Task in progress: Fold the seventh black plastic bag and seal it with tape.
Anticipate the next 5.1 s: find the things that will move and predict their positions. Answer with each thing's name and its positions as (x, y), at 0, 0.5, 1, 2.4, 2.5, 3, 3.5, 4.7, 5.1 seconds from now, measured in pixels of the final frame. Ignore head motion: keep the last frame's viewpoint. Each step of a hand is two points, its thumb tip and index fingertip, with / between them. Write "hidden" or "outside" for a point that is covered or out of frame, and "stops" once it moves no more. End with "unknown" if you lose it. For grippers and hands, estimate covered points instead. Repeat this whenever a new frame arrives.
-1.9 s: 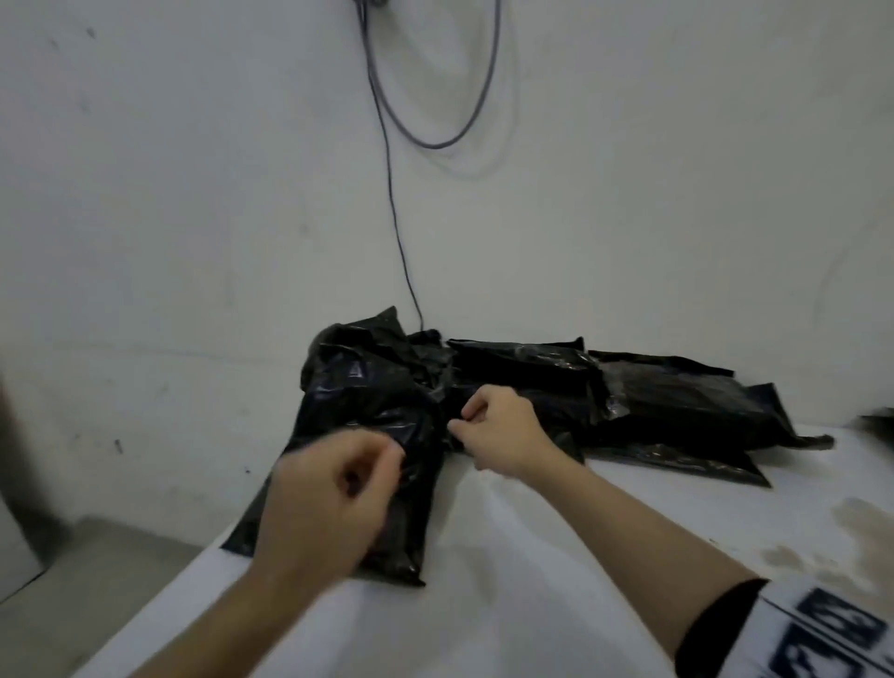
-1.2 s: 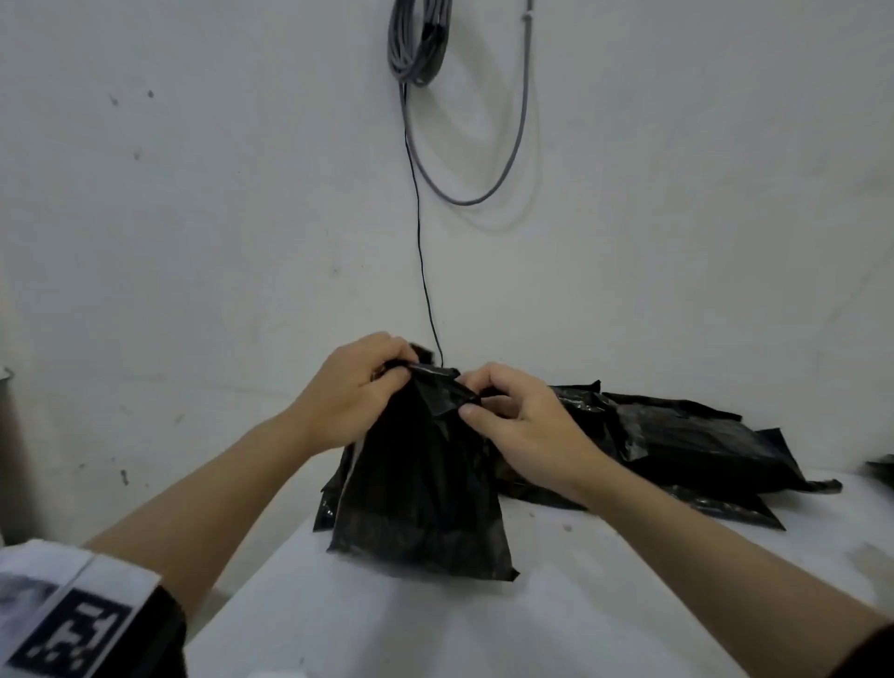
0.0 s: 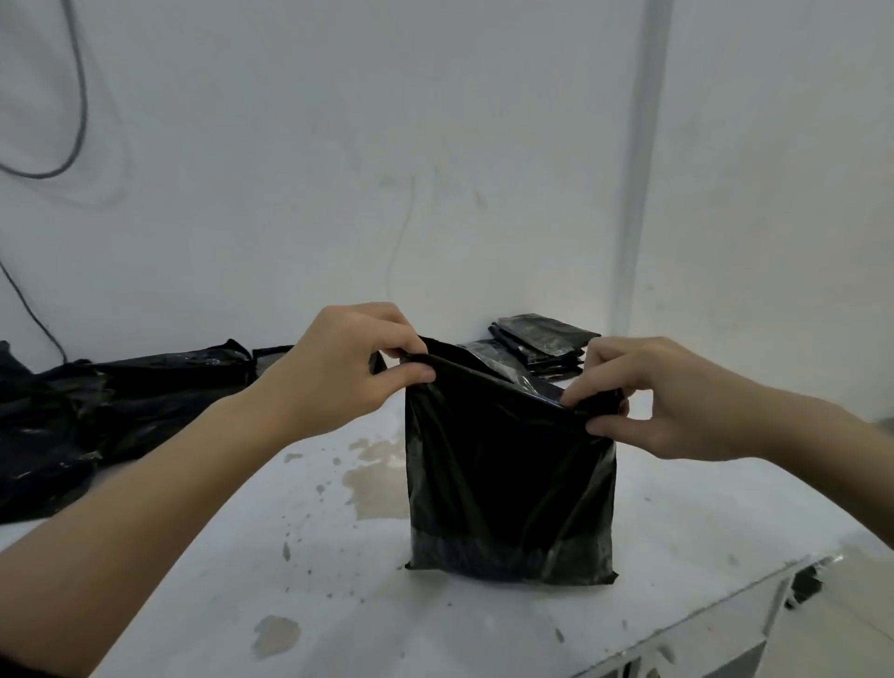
black plastic bag: (510, 475) (513, 487) (510, 481) (485, 476) (484, 475) (484, 475) (484, 476) (512, 463) (501, 533)
left hand: (434, 373)/(429, 364) (421, 374)/(420, 370) (403, 377)/(395, 381) (399, 355)/(403, 343) (396, 349)/(398, 341) (395, 346)/(395, 340) (395, 344)/(386, 342) (410, 319)/(415, 340) (422, 387)/(431, 400)
right hand: (589, 427)/(544, 400) (584, 441)/(546, 394) (564, 439)/(528, 392) (585, 359)/(581, 359) (585, 358)/(579, 358) (580, 360)/(579, 358) (578, 360)/(582, 355) (620, 320)/(622, 329) (567, 394)/(569, 403)

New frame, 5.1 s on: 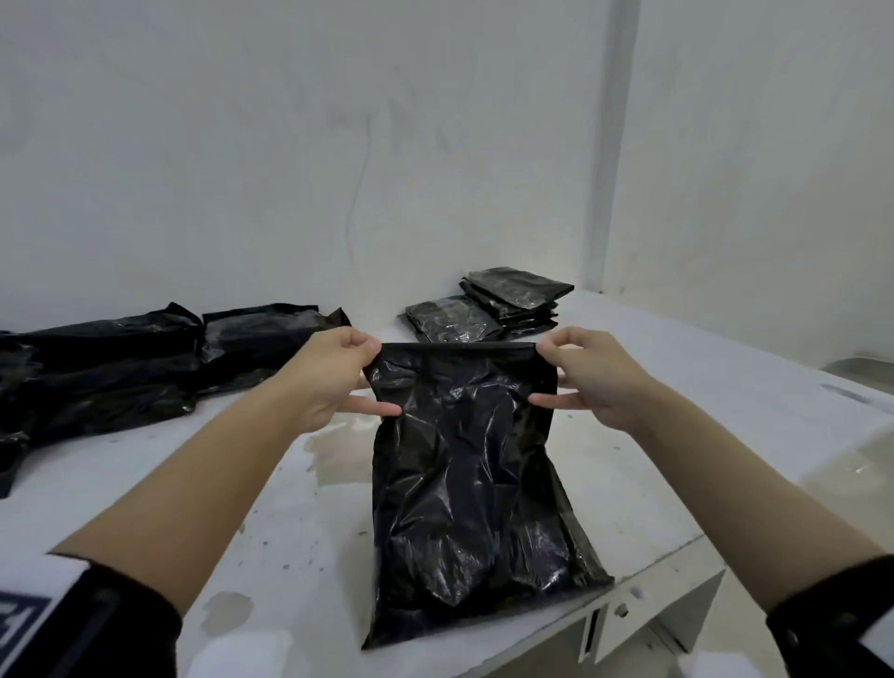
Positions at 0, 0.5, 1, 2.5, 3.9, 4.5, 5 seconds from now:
black plastic bag: (472, 489) (466, 503) (495, 478) (487, 487) (502, 516) (524, 526) (518, 533)
left hand: (378, 344)/(388, 358) (379, 398)/(389, 403) (422, 405)/(414, 407) (392, 408)/(402, 404) (490, 457)/(491, 424) (513, 490)/(512, 440) (504, 513)/(518, 493)
right hand: (535, 345)/(536, 354) (525, 392)/(521, 398) (553, 370)/(550, 377) (546, 394)/(534, 397) (513, 457)/(506, 445) (548, 480)/(525, 440) (543, 502)/(526, 483)

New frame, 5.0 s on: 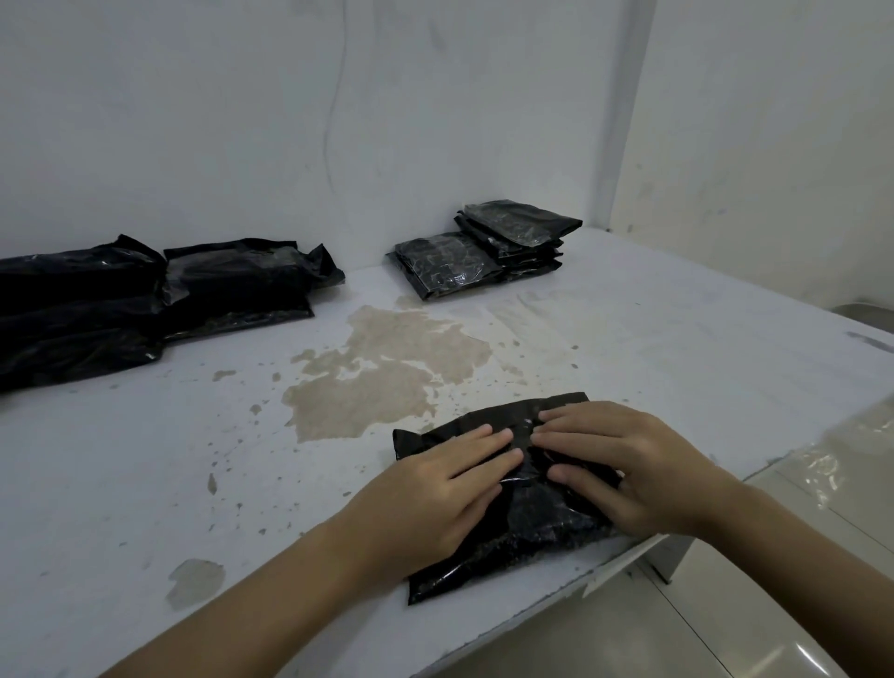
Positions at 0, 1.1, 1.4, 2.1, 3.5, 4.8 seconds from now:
black plastic bag: (517, 496) (520, 486) (525, 487) (527, 490) (520, 484) (536, 497)
left hand: (502, 477)/(518, 453) (454, 500)/(459, 492) (453, 508)/(468, 502) (433, 502)/(442, 509) (484, 435)/(468, 406) (559, 505)/(588, 477)
right hand: (547, 464)/(527, 442) (598, 458)/(569, 439) (611, 456)/(589, 454) (628, 472)/(597, 468) (568, 433)/(575, 406) (579, 424)/(569, 387)

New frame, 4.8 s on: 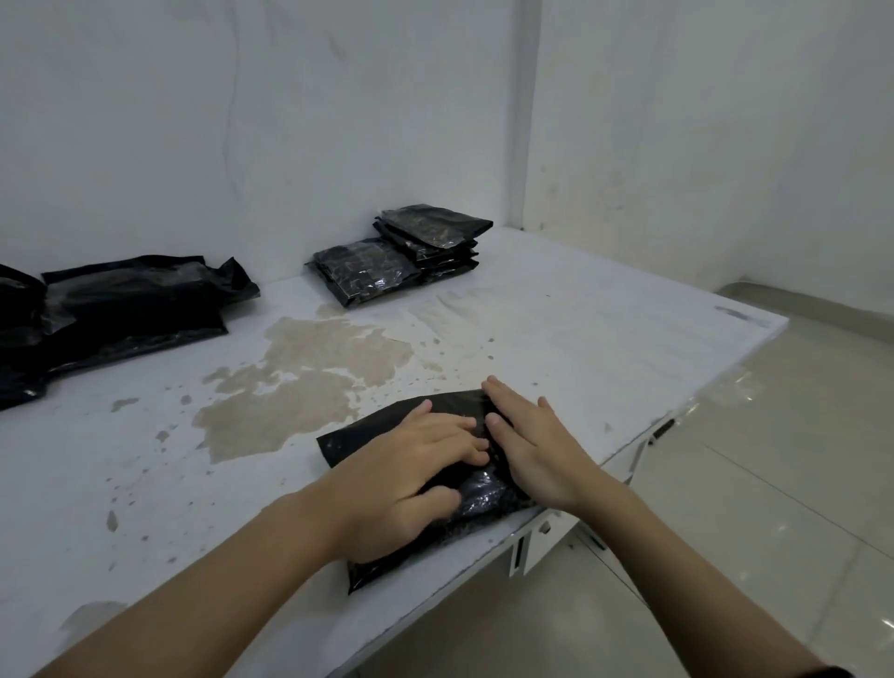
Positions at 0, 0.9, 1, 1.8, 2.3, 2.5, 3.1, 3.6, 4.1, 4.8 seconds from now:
black plastic bag: (454, 482) (448, 464) (447, 463) (440, 463) (447, 473) (441, 477) (442, 478) (443, 478) (440, 483) (432, 481)
strip of clear tape: hidden hidden hidden (590, 231) (461, 228) (400, 234) (379, 284) (446, 367) (449, 412) (438, 461)
left hand: (466, 484)/(497, 457) (481, 503)/(500, 445) (483, 503)/(500, 444) (482, 509)/(488, 457) (439, 419)/(435, 367) (364, 396)/(374, 383) (336, 398)/(344, 418) (345, 406)/(347, 426) (340, 445)/(347, 469) (341, 498)/(337, 537)
right hand: (491, 409)/(482, 377) (699, 415)/(695, 425) (704, 399)/(703, 412) (618, 195)/(623, 207) (488, 160)/(488, 173) (443, 154)/(441, 166) (438, 201)/(434, 212) (542, 347)/(537, 355) (546, 384)/(541, 397) (537, 420)/(540, 437)

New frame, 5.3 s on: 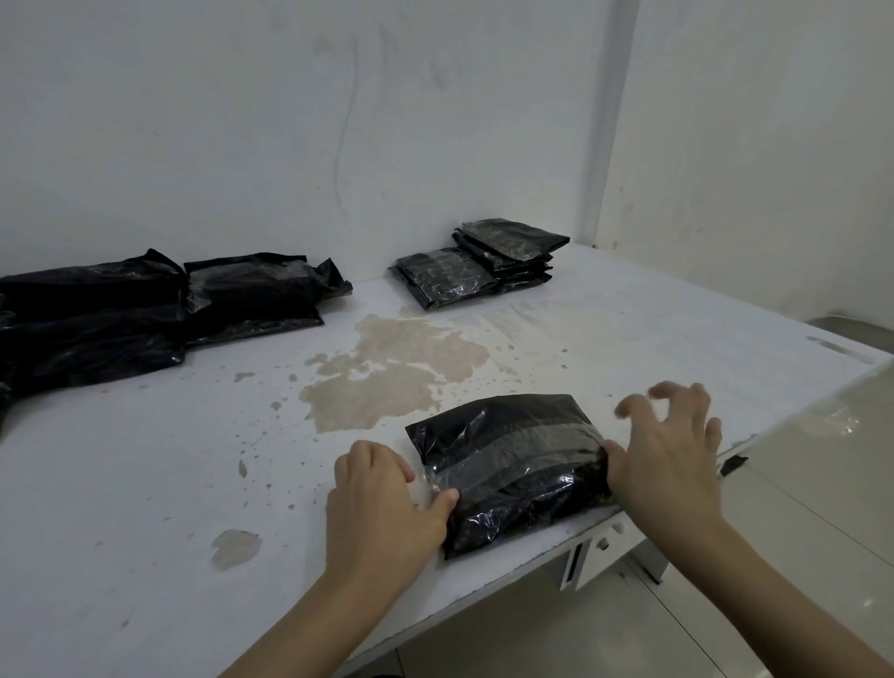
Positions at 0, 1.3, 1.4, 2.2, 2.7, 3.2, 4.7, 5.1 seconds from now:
black plastic bag: (514, 470) (479, 435) (470, 424) (481, 429) (460, 407) (484, 437) (466, 443) (466, 443)
strip of clear tape: (520, 459) (477, 435) (470, 421) (480, 421) (466, 401) (496, 419) (471, 431) (464, 430)
left hand: (459, 472)/(421, 474) (401, 418)/(411, 424) (412, 387)/(416, 410) (393, 378)/(399, 436) (367, 362)/(386, 421) (446, 398)/(386, 365) (454, 411)/(421, 432) (423, 416)/(412, 432)
right hand: (613, 467)/(619, 434) (536, 459)/(557, 444) (530, 443)/(561, 408) (554, 358)/(558, 401) (547, 400)/(533, 408) (562, 409)/(555, 433) (481, 405)/(527, 432) (504, 402)/(528, 422)

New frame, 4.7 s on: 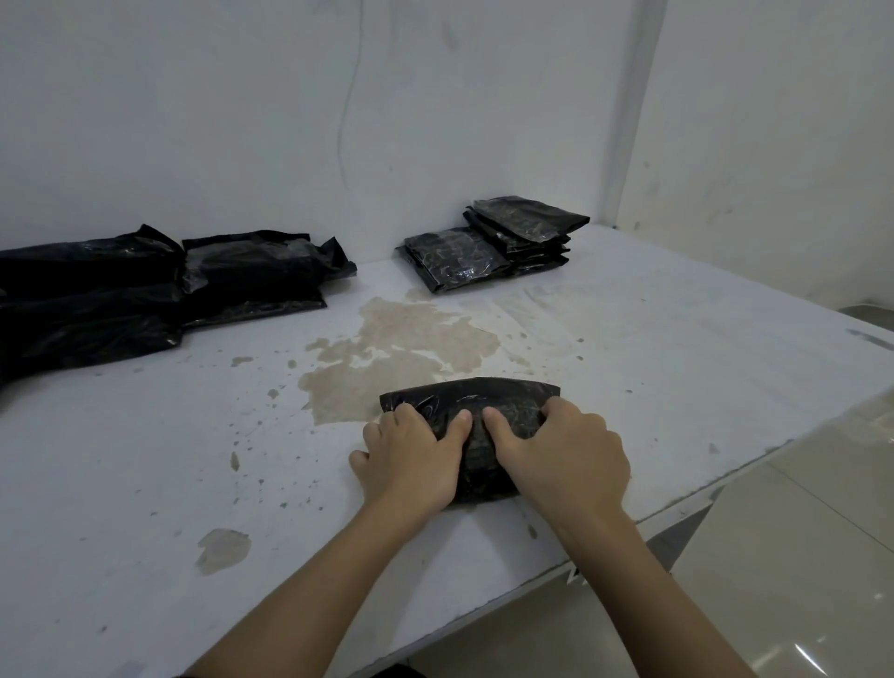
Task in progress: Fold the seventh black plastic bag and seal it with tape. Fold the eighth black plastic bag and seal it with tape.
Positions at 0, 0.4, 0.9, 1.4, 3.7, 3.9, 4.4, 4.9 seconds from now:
black plastic bag: (472, 436) (473, 434) (493, 426) hidden (408, 223) (408, 223) hidden hidden
black plastic bag: hidden outside outside outside outside (66, 300) (306, 394) (295, 400)
left hand: (459, 406)/(424, 427) (426, 411)/(414, 427) (436, 487)/(440, 417) unknown
right hand: (488, 401)/(539, 431) (514, 398)/(539, 419) (487, 405)/(522, 410) unknown

